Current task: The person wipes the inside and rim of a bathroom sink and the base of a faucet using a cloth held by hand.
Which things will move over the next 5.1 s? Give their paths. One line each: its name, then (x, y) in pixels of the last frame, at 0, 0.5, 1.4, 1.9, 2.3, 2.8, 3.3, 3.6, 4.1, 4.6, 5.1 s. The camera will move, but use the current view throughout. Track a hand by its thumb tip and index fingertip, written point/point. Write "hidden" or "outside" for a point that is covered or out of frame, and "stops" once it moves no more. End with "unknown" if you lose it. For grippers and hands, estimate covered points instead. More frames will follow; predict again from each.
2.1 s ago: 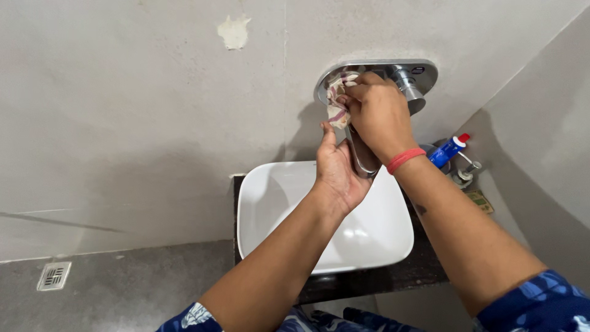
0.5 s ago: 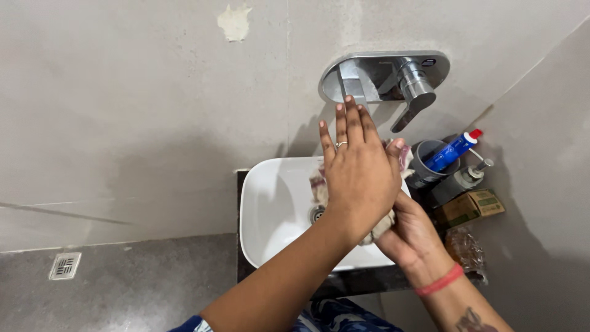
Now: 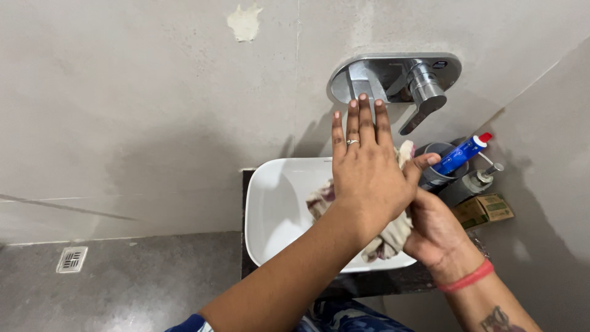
white cloth with purple stripes: (389, 235) (390, 231) (361, 136) (346, 86) (364, 157) (341, 88) (375, 166) (495, 101) (386, 67) (415, 76) (422, 86)
left hand: (436, 152)/(373, 101) (437, 157)/(375, 99) (333, 124)/(380, 124) (321, 126)/(386, 126) (322, 128)/(378, 140) (312, 116)/(374, 119) (327, 120)/(378, 130) (346, 107)/(380, 102) (340, 99)/(398, 102) (346, 98)/(393, 109) (350, 97)/(391, 115)
right hand: (401, 180)/(374, 177) (398, 183)/(379, 176) (376, 156)/(380, 140) (364, 94)/(365, 83) (383, 175)/(378, 159) (357, 88)/(356, 82) (395, 175)/(392, 165) (522, 109)/(534, 98) (403, 90)/(394, 64) (408, 98)/(440, 71) (408, 99)/(447, 86)

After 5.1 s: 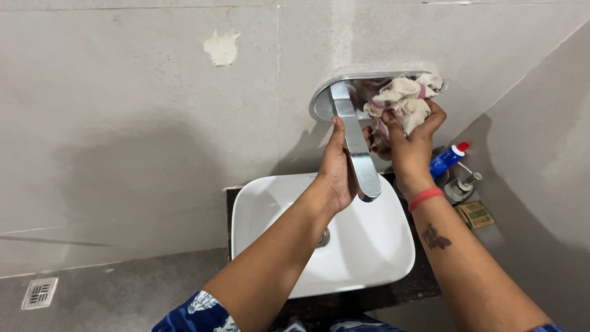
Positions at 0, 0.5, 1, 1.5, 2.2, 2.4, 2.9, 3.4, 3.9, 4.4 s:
white cloth with purple stripes: (401, 103) (405, 111) (381, 146) (394, 136) (378, 189) (356, 225) (354, 242) (263, 261) (342, 258) (272, 273)
left hand: (334, 117)/(374, 131) (332, 116)/(374, 133) (336, 116)/(372, 131) (334, 114)/(360, 128) (333, 134)/(353, 148) (334, 176)/(326, 170) (238, 240)/(201, 223) (239, 233)/(228, 226) (241, 234)/(232, 227) (243, 232)/(233, 224)
right hand: (389, 117)/(423, 103) (395, 135)/(418, 112) (377, 178)/(378, 163) (390, 142)/(396, 124) (377, 175)/(367, 171) (356, 217)/(373, 205) (357, 268)/(366, 252) (261, 285)/(267, 271) (360, 278)/(359, 275) (288, 308)/(281, 281)

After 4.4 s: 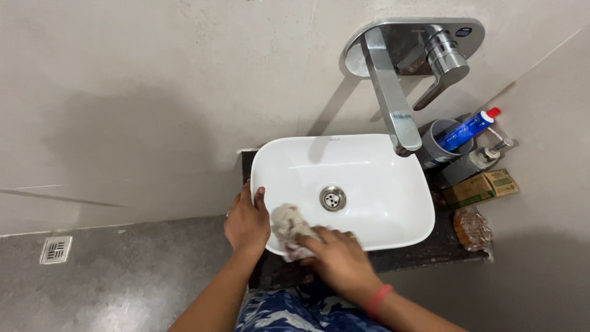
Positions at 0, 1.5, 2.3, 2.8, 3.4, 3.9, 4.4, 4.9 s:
white cloth with purple stripes: (291, 231) (342, 224) (400, 193) (411, 134) (253, 146) (324, 134) (320, 136) (249, 157)
left hand: (260, 189)/(249, 182) (258, 188)/(249, 188) (257, 189)/(250, 191) (257, 188)/(251, 190) (259, 189)/(250, 189) (260, 190)/(251, 191) (260, 189)/(253, 191) (237, 191)/(256, 194)
right hand: (307, 264)/(300, 239) (367, 254)/(349, 232) (423, 210)/(403, 196) (410, 165)/(398, 149) (278, 152)/(250, 139) (332, 137)/(330, 130) (328, 139)/(323, 133) (266, 170)/(242, 170)

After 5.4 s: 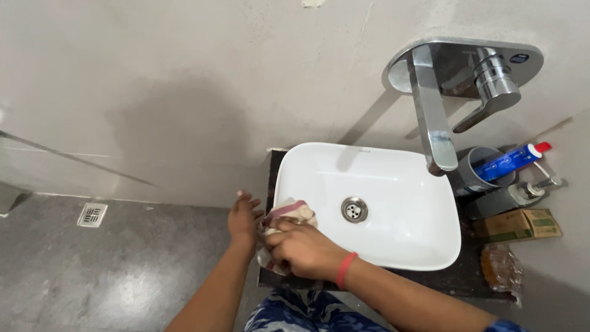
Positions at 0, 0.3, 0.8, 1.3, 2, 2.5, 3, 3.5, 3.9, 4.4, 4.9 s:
white cloth with purple stripes: (286, 224) (321, 261) (374, 277) (324, 265) (303, 240) (405, 239) (305, 234) (394, 219) (395, 171) (321, 176) (313, 239)
left hand: (240, 193)/(251, 195) (285, 189)/(268, 182) (290, 189)/(271, 182) (283, 191)/(275, 188) (280, 191)/(276, 189) (282, 192)/(277, 191) (282, 192)/(275, 190) (284, 195)/(275, 193) stops
right hand: (288, 265)/(285, 267) (340, 272)/(344, 277) (384, 264)/(380, 267) (345, 270)/(332, 250) (306, 244)/(303, 229) (409, 236)/(406, 231) (301, 246)/(305, 231) (401, 232)/(404, 216) (395, 183)/(412, 168) (321, 183)/(329, 172) (320, 249)/(319, 241)

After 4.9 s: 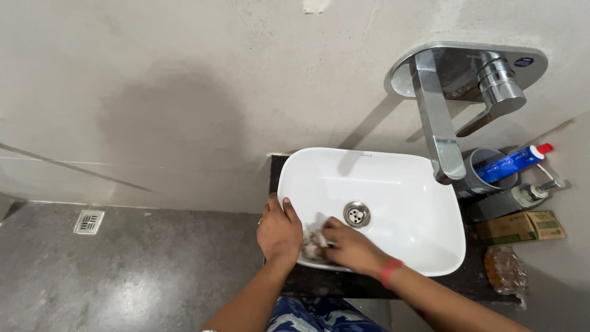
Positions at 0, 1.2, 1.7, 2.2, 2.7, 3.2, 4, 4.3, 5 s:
white cloth with purple stripes: (314, 244) (396, 235) (306, 239) (387, 241) (306, 246) (408, 253) (390, 242) (363, 243) (401, 234)
right hand: (322, 255)/(321, 246) (398, 243)/(403, 236) (309, 253)/(309, 247) (383, 257)/(393, 259) (307, 276)/(306, 239) (409, 286)/(412, 253) (380, 282)/(383, 254) (355, 263)/(353, 253) (411, 256)/(404, 248)

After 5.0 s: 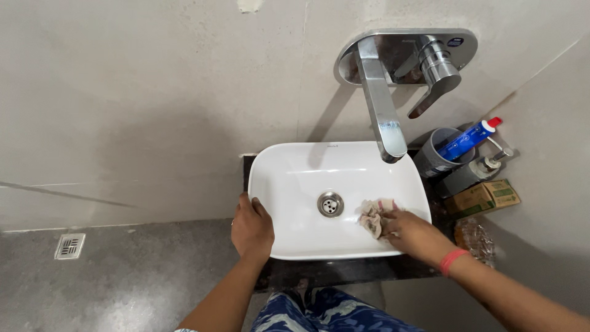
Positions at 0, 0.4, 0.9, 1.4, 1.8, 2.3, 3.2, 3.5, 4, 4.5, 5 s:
white cloth with purple stripes: (376, 218) (370, 166) (346, 218) (286, 221) (293, 174) (369, 188) (353, 223) (356, 214) (304, 231) (325, 235) (349, 212)
right hand: (386, 237)/(380, 231) (384, 186)/(378, 183) (360, 243)/(348, 238) (309, 240)/(284, 239) (316, 190)/(297, 184) (378, 217)/(366, 201) (363, 239)/(364, 239) (351, 238)/(353, 236) (326, 246)/(314, 234) (347, 241)/(333, 240) (370, 185)/(363, 182)

